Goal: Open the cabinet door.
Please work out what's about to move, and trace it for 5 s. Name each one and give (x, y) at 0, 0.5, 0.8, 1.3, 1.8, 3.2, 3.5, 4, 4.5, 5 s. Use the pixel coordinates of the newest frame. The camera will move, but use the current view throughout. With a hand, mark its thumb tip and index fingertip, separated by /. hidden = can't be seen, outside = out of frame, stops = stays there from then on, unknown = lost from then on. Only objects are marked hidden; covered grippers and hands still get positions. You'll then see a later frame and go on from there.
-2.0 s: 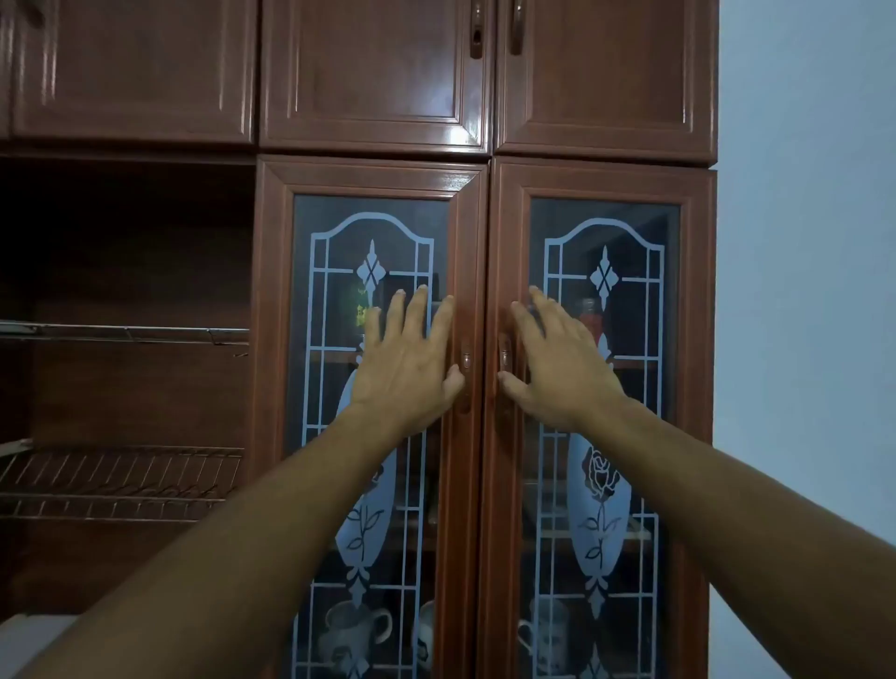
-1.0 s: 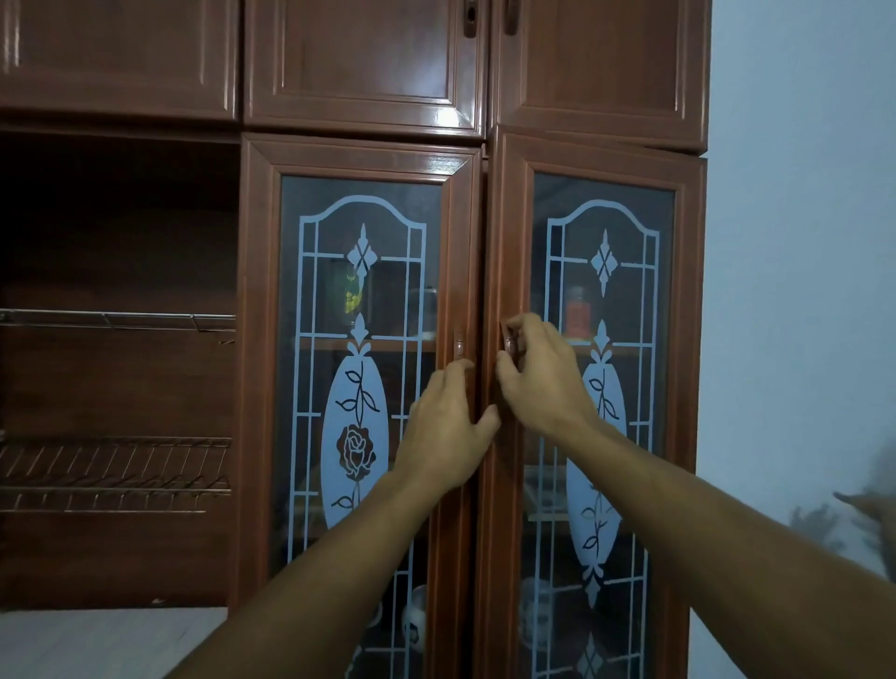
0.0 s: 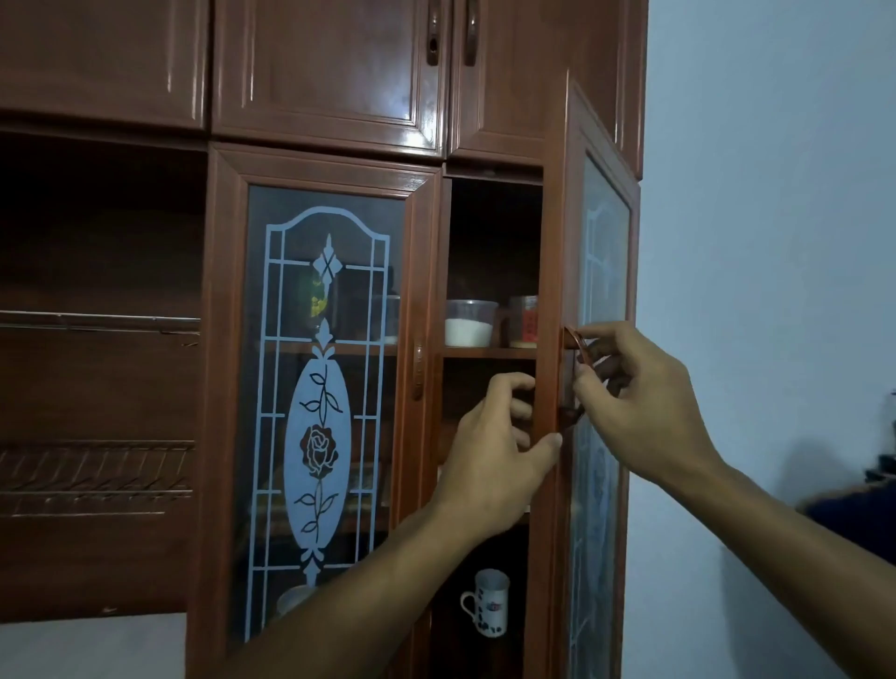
wooden cabinet door with rose-patterned glass: (591, 455) (639, 446) (662, 447) (706, 445) (729, 446) (748, 453) (676, 424) stops
left hand: (560, 430)/(542, 376) (662, 447)/(629, 395) (716, 453)/(669, 397) (829, 458)/(769, 402) (892, 461)/(812, 402) (862, 414)/(803, 372) (691, 372)/(667, 351) (508, 367)/(493, 349) (432, 346)/(418, 334) (428, 346)/(418, 343)
right hand: (575, 361)/(569, 335) (618, 331)/(652, 293) (667, 331)/(694, 298) (781, 331)/(795, 304) (848, 335)/(860, 299) (875, 333)/outside (756, 361)/(786, 309) (578, 390)/(591, 354) (472, 397)/(484, 374) (434, 394)/(437, 389)

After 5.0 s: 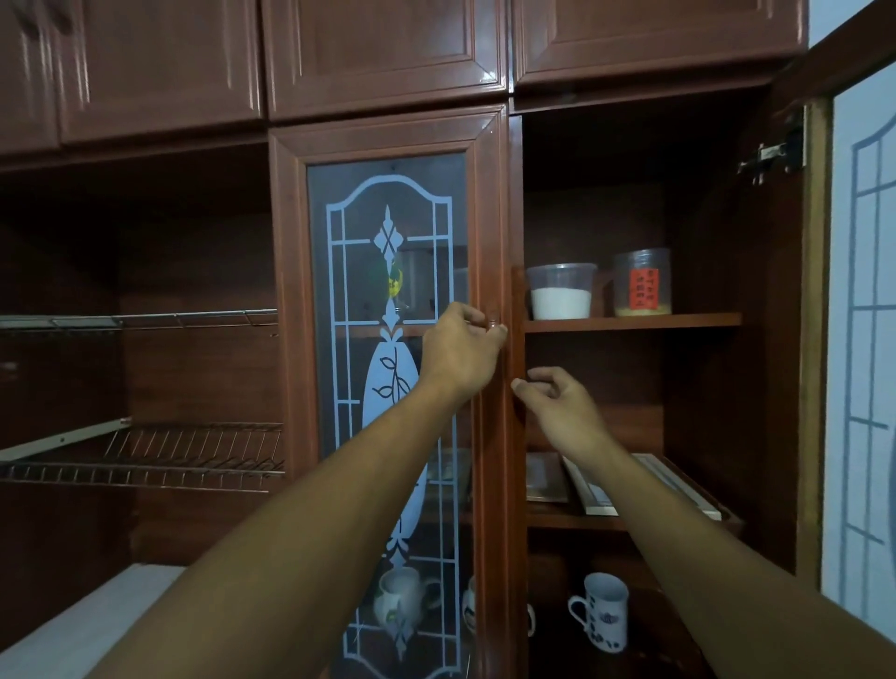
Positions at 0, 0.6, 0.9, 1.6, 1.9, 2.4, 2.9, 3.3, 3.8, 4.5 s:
wooden cabinet door with rose-patterned glass: (396, 417) (393, 424) (386, 429) (345, 446) (324, 455) (258, 437) (189, 447) (165, 456) (155, 450) (157, 449)
left hand: (501, 320)/(489, 317) (494, 333)/(491, 330) (486, 335)/(479, 331) (421, 347)/(414, 347) (372, 350)/(369, 346) (193, 364)/(209, 358) (53, 368)/(93, 360) outside/(26, 361) outside outside
right hand: (514, 375)/(520, 370) (511, 392)/(511, 386) (505, 400)/(508, 393) (466, 417)/(443, 419) (437, 437)/(409, 430) (248, 498)/(264, 466) (59, 520)/(128, 471) outside/(18, 467) outside outside

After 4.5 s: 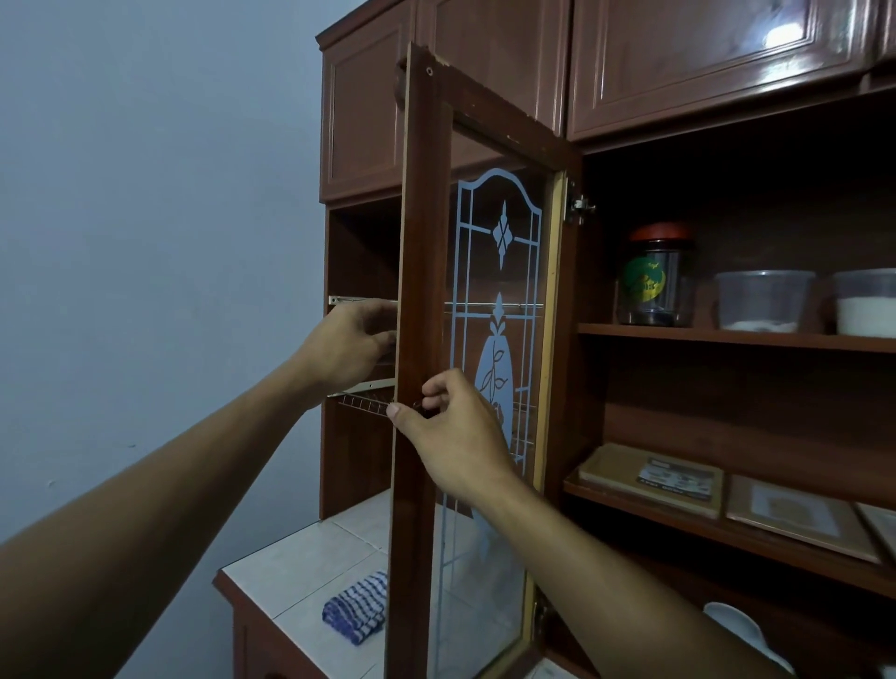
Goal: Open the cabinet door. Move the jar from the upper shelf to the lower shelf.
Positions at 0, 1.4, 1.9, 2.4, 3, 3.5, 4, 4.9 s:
left hand: (401, 329)/(415, 312) (623, 395)/(622, 315) (635, 388)/(637, 317) (678, 348)/(667, 283) (682, 303)/(672, 246) (680, 275)/(671, 228) (691, 238)/(661, 208) (681, 225)/(629, 225)
right hand: (388, 400)/(418, 383) (705, 408)/(734, 318) (712, 392)/(746, 308) (733, 364)/(765, 290) (733, 314)/(750, 250) (736, 294)/(753, 240) (731, 296)/(762, 257) (726, 290)/(785, 261)

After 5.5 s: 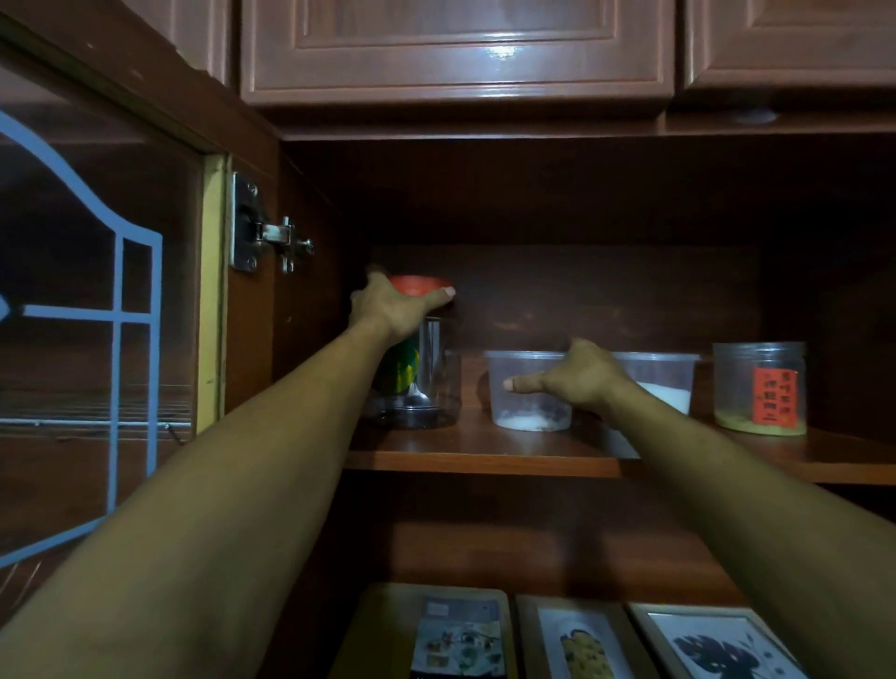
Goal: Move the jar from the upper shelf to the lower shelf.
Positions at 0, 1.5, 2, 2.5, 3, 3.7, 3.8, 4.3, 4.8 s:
clear jar with red lid: (417, 356) (449, 335) (453, 329) (418, 402) (390, 672) hidden hidden hidden hidden
clear plastic tub, nearly empty: (529, 391) (579, 376) (627, 382) (691, 453) outside hidden hidden hidden hidden
left hand: (450, 284)/(375, 268) (482, 250)/(391, 231) (495, 219)/(393, 207) (489, 247)/(366, 229) (508, 369)/(348, 318) unknown
right hand: (505, 384)/(557, 358) (555, 349)/(603, 335) (591, 349)/(647, 330) (641, 411)/(724, 367) (778, 610)/(841, 540) unknown

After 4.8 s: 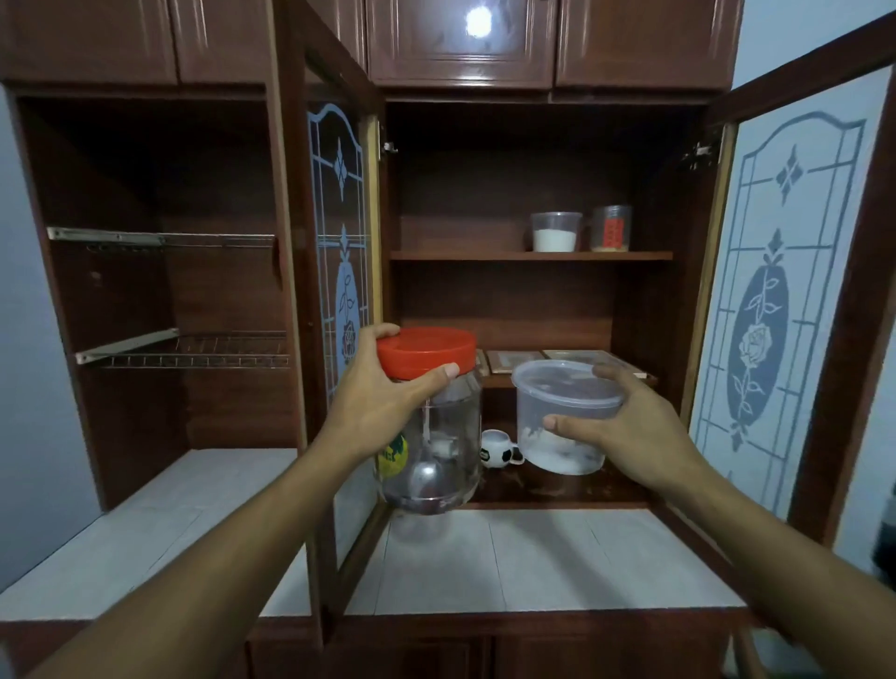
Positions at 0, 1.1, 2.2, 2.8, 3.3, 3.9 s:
clear jar with red lid: (428, 420) (200, 566) outside outside outside (24, 450)
clear plastic tub, nearly empty: (564, 416) (405, 506) (152, 505) (109, 483) (149, 468) (153, 457)
left hand: (456, 367)/(399, 318) (235, 485)/(183, 406) outside outside (11, 431)/(5, 389) (45, 423)/(51, 388)
right hand: (544, 418)/(589, 360) (380, 537)/(432, 428) (100, 532)/(216, 434) (58, 501)/(182, 428) (113, 481)/(206, 424) (129, 473)/(194, 428)

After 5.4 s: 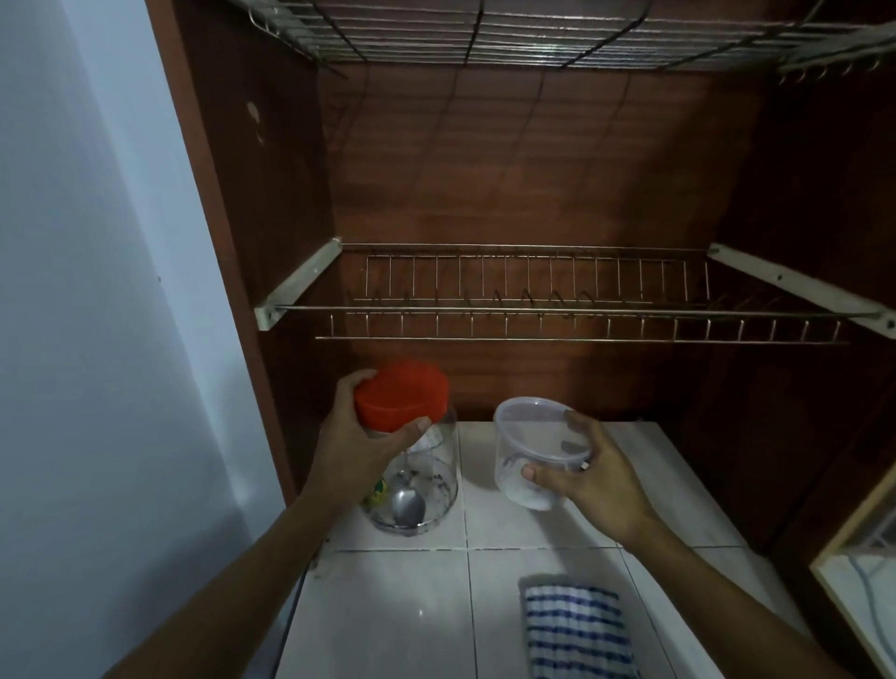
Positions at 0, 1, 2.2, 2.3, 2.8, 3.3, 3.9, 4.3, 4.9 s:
clear jar with red lid: (407, 448) (401, 441) (397, 440) (390, 433) stops
clear plastic tub, nearly empty: (539, 452) (511, 451) stops
left hand: (424, 424)/(376, 367) (425, 425)/(375, 378) (414, 427)/(369, 369) (410, 422)/(370, 365) (457, 442)/(446, 379) (495, 524)/(491, 446) (529, 626)/(516, 526) outside/(539, 565) outside
right hand: (526, 474)/(559, 411) (493, 474)/(521, 422) (505, 465)/(534, 403) (509, 455)/(539, 397) (510, 456)/(531, 389) (549, 524)/(554, 448) (618, 646)/(616, 505) outside/(678, 586) outside

